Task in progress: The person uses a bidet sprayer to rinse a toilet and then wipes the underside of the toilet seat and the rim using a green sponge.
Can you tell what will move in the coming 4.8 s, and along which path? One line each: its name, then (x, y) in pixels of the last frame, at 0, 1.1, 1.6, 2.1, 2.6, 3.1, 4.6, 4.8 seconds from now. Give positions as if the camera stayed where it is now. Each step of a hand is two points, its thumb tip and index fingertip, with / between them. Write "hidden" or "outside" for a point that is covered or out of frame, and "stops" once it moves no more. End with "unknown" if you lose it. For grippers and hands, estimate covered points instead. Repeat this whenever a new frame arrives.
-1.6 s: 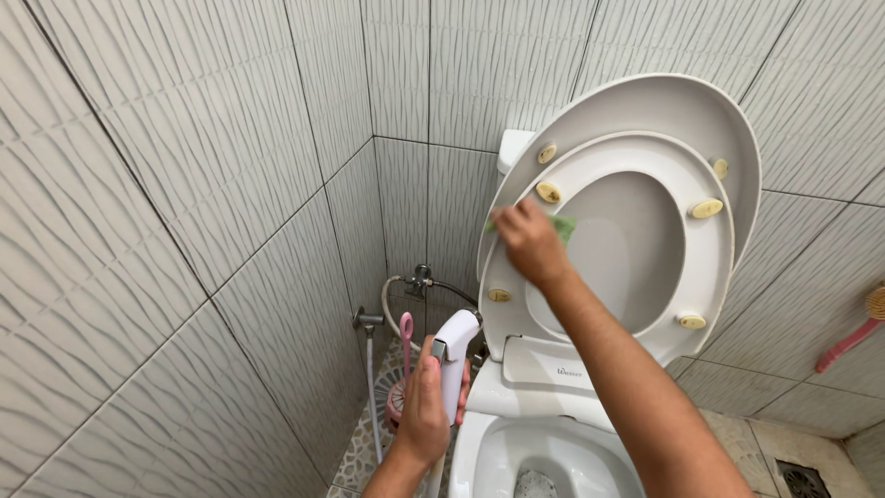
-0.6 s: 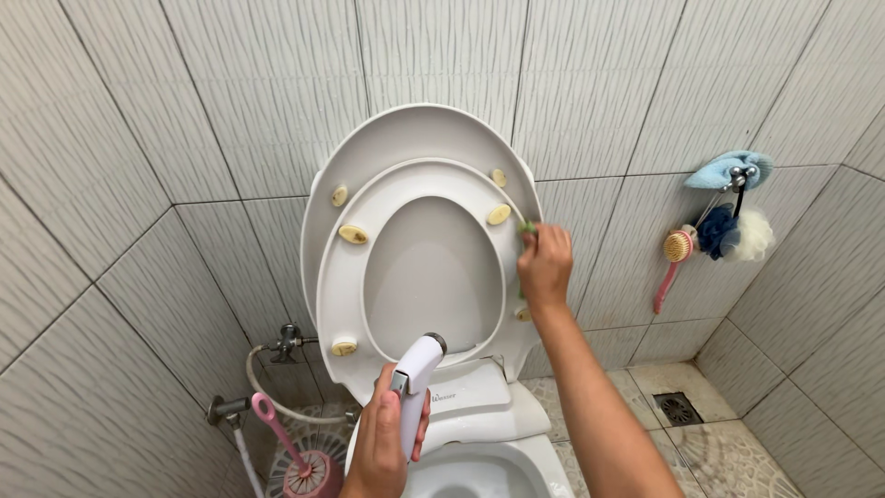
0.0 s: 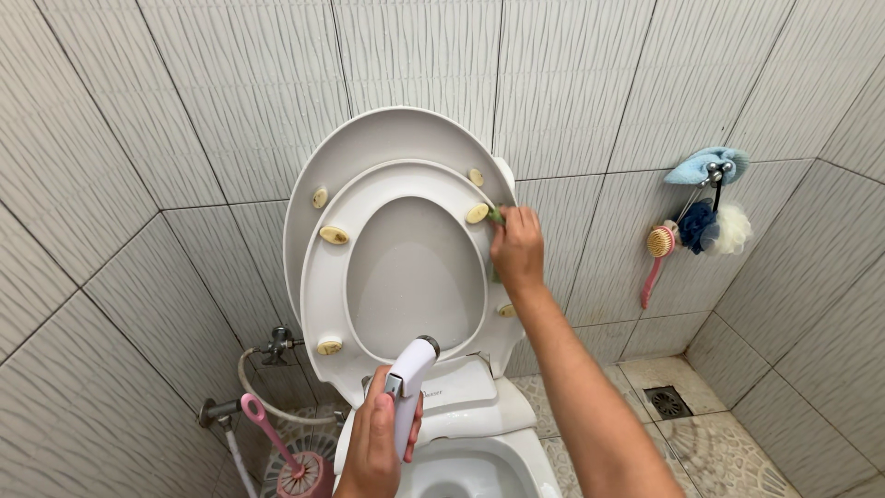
white bidet sprayer: (408, 379) outside outside outside outside outside outside outside
green sponge pad: (495, 221) outside outside hidden hidden hidden hidden hidden
left hand: (379, 392)/(418, 383) outside outside outside outside outside outside outside
right hand: (501, 228)/(503, 222) (532, 435)/(535, 422) outside outside (437, 387)/(438, 353) (378, 389)/(382, 343) (439, 436)/(429, 380) (476, 416)/(465, 369)

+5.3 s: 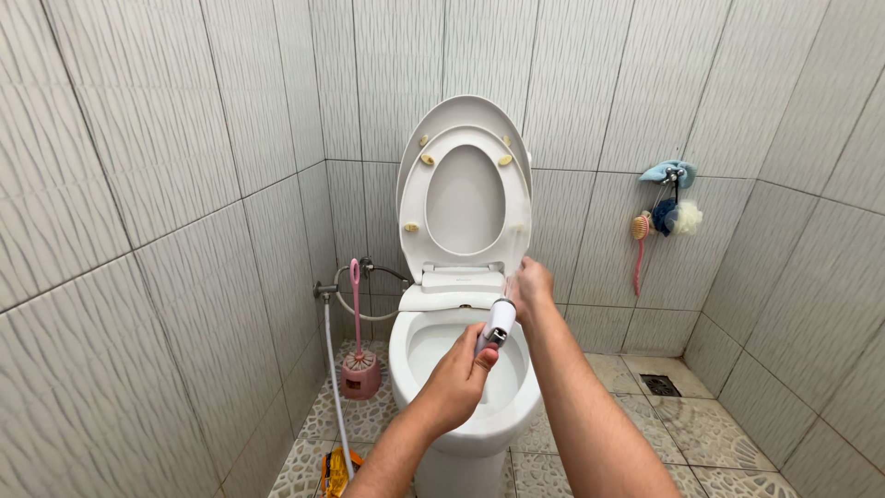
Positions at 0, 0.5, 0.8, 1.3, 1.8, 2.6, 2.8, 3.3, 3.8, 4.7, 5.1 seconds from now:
white bidet sprayer: (498, 326) (449, 345) (425, 366) (418, 393) (431, 410) (450, 370) (463, 380) (474, 421) (494, 446) (529, 425) (540, 429)
left hand: (492, 345)/(492, 330) (449, 366)/(445, 352) (428, 386)/(414, 369) (419, 410)/(410, 396) (429, 430)/(426, 415) (456, 393)/(444, 372) (464, 401)/(450, 378) (456, 379)/(462, 368) (470, 380)/(470, 382) (507, 410)/(524, 426) (520, 409)/(524, 421)
right hand: (523, 255)/(508, 254) (470, 281)/(464, 290) (444, 302)/(436, 311) (433, 338)/(424, 348) (445, 362)/(443, 353) (470, 363)/(433, 375) (473, 384)/(443, 393) (480, 442)/(463, 426) (496, 476)/(481, 456) (545, 457)/(523, 430) (561, 465)/(531, 432)

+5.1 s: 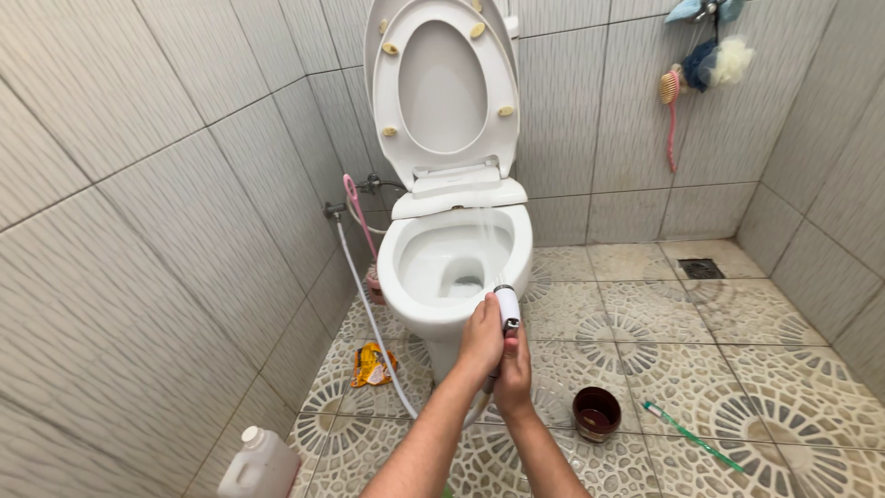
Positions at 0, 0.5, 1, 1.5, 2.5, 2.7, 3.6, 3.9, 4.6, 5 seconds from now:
white bidet sprayer: (507, 311) (466, 314) (441, 326) (421, 352) (335, 351) (332, 348) (358, 376) (367, 389) (380, 395) (388, 387)
left hand: (488, 294)/(501, 307) (443, 303)/(466, 312) (420, 321)/(449, 326) (402, 348)/(431, 359) (321, 356)/(346, 359) (324, 360)/(341, 367) (356, 390)/(365, 389) (367, 398)/(371, 411) (387, 408)/(405, 414) (383, 398)/(404, 389)
right hand: (517, 340)/(498, 315) (481, 336)/(461, 317) (457, 344)/(442, 325) (426, 370)/(419, 357) (326, 374)/(346, 342) (321, 371)/(340, 344) (347, 391)/(371, 371) (356, 405)/(376, 387) (367, 417)/(376, 399) (385, 409)/(389, 377)

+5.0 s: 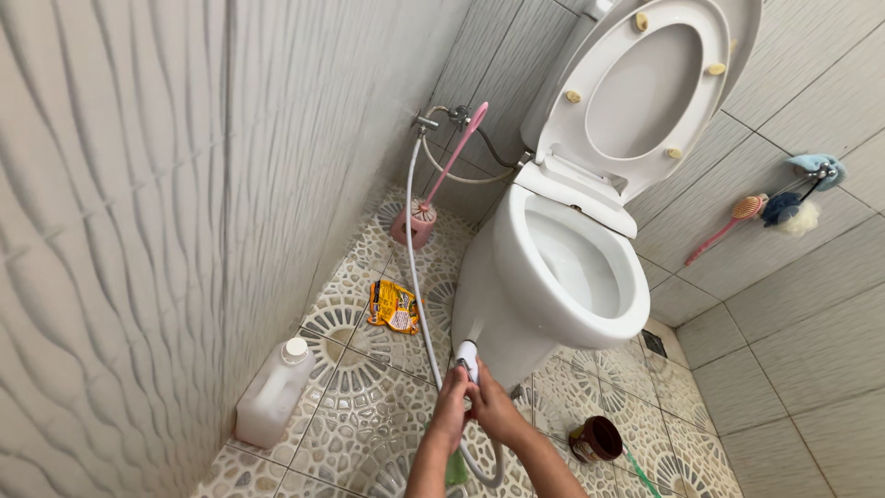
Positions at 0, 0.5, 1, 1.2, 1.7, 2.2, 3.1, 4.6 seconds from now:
white bidet sprayer: (466, 361) (497, 379) (531, 394) (541, 401) (541, 397) (540, 377) (518, 381) (525, 366)
left hand: (457, 369)/(469, 367) (492, 390)/(502, 398) (534, 413)/(527, 406) (548, 421)/(537, 413) (553, 418)/(536, 409) (549, 400)/(533, 388) (521, 393)/(513, 382) (522, 379)/(525, 373)
right hand: (467, 384)/(473, 353) (495, 409)/(503, 376) (526, 427)/(532, 395) (532, 433)/(537, 402) (530, 429)/(536, 398) (539, 411)/(540, 374) (544, 382)/(548, 349) (545, 331)/(559, 329)

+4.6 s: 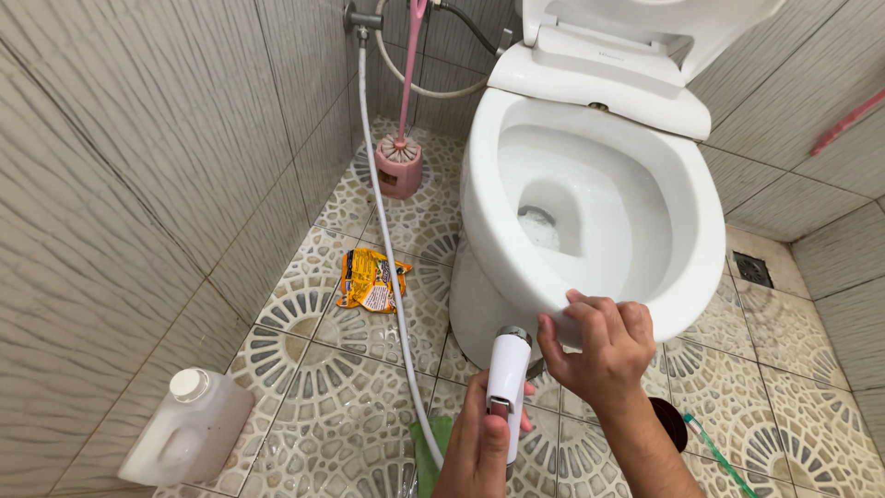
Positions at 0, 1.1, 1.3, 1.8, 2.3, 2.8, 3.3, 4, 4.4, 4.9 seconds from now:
white bidet sprayer: (507, 382) (451, 421) (428, 428) (454, 380) (450, 378) (457, 383) (466, 385) (472, 377) (476, 379) (484, 378)
green sponge pad: (430, 451) (445, 464) (445, 459) (464, 439) (534, 247) (539, 252) (551, 259) (565, 377) (480, 497) (480, 497)
left hand: (487, 420)/(520, 383) (414, 451)/(469, 426) (388, 453)/(450, 424) (417, 398)/(476, 377) (411, 390)/(472, 380) (421, 397)/(476, 375) (432, 400)/(485, 371) (441, 393)/(489, 378) (448, 402)/(493, 388) (462, 399)/(497, 385)
right hand: (549, 311)/(571, 307) outside/(440, 478) outside/(447, 471) (476, 455)/(480, 431) (540, 291)/(529, 252) (531, 298)/(525, 266) (533, 303)/(534, 267) (563, 424)/(561, 399) (551, 380)/(544, 351) (531, 312)/(546, 270)

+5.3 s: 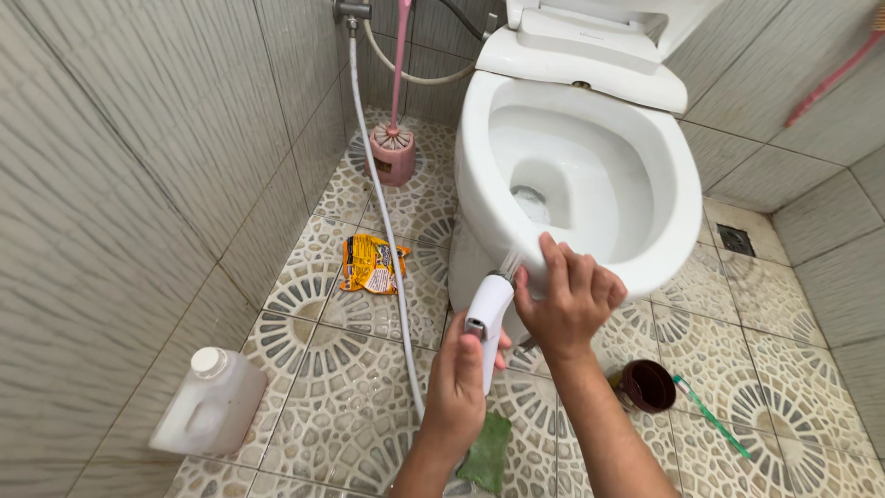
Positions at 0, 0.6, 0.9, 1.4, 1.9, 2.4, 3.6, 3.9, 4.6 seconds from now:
white bidet sprayer: (487, 317) (481, 307) (485, 313) (485, 318) (529, 353) (578, 410) (633, 478) (662, 494) outside
left hand: (468, 337)/(501, 322) (456, 332)/(494, 325) (461, 336)/(498, 325) (460, 343)/(499, 333) (522, 389)/(530, 355) (583, 460)/(558, 400) outside/(609, 456) outside/(634, 464) outside/(668, 478)
right hand: (525, 266)/(548, 237) (524, 274)/(532, 266) (521, 273)/(526, 256) (523, 275)/(551, 271) (517, 269)/(560, 248) (576, 327)/(574, 296) (626, 360)/(610, 322) (646, 373)/(634, 333) (686, 389)/(671, 346)

